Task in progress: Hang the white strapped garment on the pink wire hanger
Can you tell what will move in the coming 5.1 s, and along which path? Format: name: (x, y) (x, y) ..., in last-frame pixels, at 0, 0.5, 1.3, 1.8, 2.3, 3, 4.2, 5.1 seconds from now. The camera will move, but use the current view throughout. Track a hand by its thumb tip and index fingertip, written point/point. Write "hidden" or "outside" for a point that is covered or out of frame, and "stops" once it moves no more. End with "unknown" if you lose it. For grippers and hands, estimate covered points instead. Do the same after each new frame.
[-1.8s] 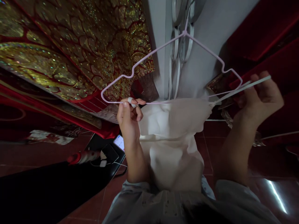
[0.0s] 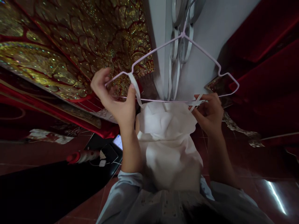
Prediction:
left hand: (134, 84)/(109, 74) (120, 89)/(122, 93) (138, 100)/(141, 102) (95, 94)/(100, 87) (131, 95)/(138, 105) (133, 97)/(139, 106) (136, 98)/(141, 106) (131, 80)/(130, 83)
right hand: (186, 108)/(193, 99) (224, 88)/(237, 80) (175, 114)/(176, 102) (180, 112)/(179, 101) unknown

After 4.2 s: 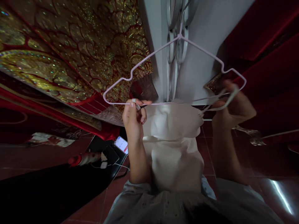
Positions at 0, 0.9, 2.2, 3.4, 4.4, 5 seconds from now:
left hand: (133, 99)/(139, 107) (129, 82)/(128, 85) (116, 96)/(122, 104) (119, 97)/(124, 104) (119, 96)/(125, 104) (130, 99)/(137, 102)
right hand: (212, 101)/(222, 89) (182, 112)/(186, 105) (234, 76)/(236, 75) (222, 68)/(224, 85) (232, 65)/(229, 75) (187, 110)/(185, 100)

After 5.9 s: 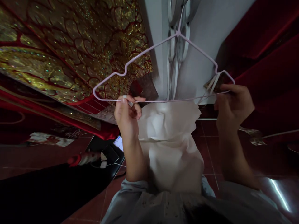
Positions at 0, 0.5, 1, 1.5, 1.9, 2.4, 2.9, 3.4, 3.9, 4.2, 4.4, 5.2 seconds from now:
pink wire hanger: (170, 75) (171, 76) (172, 76) (173, 75) (179, 75) (182, 74) (183, 75) (176, 76) (176, 76) (177, 76) (181, 75) (174, 74)
left hand: (124, 95)/(134, 104) (125, 97)/(134, 107) (124, 94)/(133, 107) (126, 96)/(134, 108) (134, 102)/(132, 99) (137, 93)/(126, 84) (119, 94)/(129, 102) (112, 90)/(122, 104) (115, 89)/(123, 104) (124, 97)/(130, 103) (149, 106)/(150, 111) (126, 92)/(134, 102)

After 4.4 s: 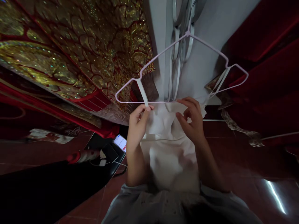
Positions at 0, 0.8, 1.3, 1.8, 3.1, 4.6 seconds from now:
pink wire hanger: (184, 75) (177, 74) (181, 72) (184, 73) (178, 74) (184, 74)
left hand: (151, 105)/(152, 110) (128, 90)/(136, 101) (128, 90)/(138, 101) (133, 95)/(144, 103) (123, 92)/(131, 101) (91, 93)/(106, 83)
right hand: (176, 114)/(175, 102) (213, 101)/(222, 89) (211, 76)/(210, 67) (194, 105)/(195, 91) (198, 106)/(203, 96) (179, 111)/(177, 100)

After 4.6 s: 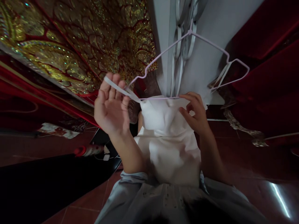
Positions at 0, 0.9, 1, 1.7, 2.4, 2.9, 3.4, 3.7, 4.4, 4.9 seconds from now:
pink wire hanger: (186, 72) (180, 73) (180, 73) (185, 71) (185, 72) (183, 71) (183, 71) (182, 71) stops
left hand: (99, 88)/(112, 80) (130, 90)/(137, 99) (130, 90)/(137, 99) (126, 98)/(125, 91) (132, 75)/(131, 75) (128, 89)/(135, 94) (130, 89)/(135, 95) (131, 91)/(137, 96) (104, 89)/(104, 80) (136, 91)/(139, 97)
right hand: (180, 108)/(178, 97) (216, 89)/(218, 70) (228, 84)/(242, 57) (191, 102)/(194, 90) (189, 102)/(195, 89) (232, 88)/(237, 87) unknown

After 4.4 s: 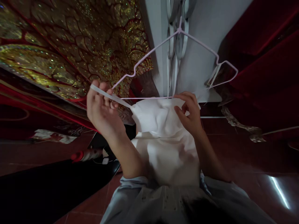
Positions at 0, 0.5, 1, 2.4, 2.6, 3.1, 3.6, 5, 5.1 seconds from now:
left hand: (96, 93)/(95, 83) (130, 93)/(134, 99) (128, 91)/(133, 96) (119, 98)/(102, 90) (120, 102)/(104, 92) (139, 89)/(132, 73) (116, 90)/(121, 99) (135, 103)/(144, 106) (140, 106)/(146, 107)
right hand: (176, 107)/(173, 98) (195, 103)/(200, 95) (214, 85)/(213, 82) (208, 92)/(205, 79) (206, 93)/(206, 79) (201, 96)/(204, 84) (203, 89)/(205, 74) (174, 113)/(173, 102) (174, 112)/(172, 101)

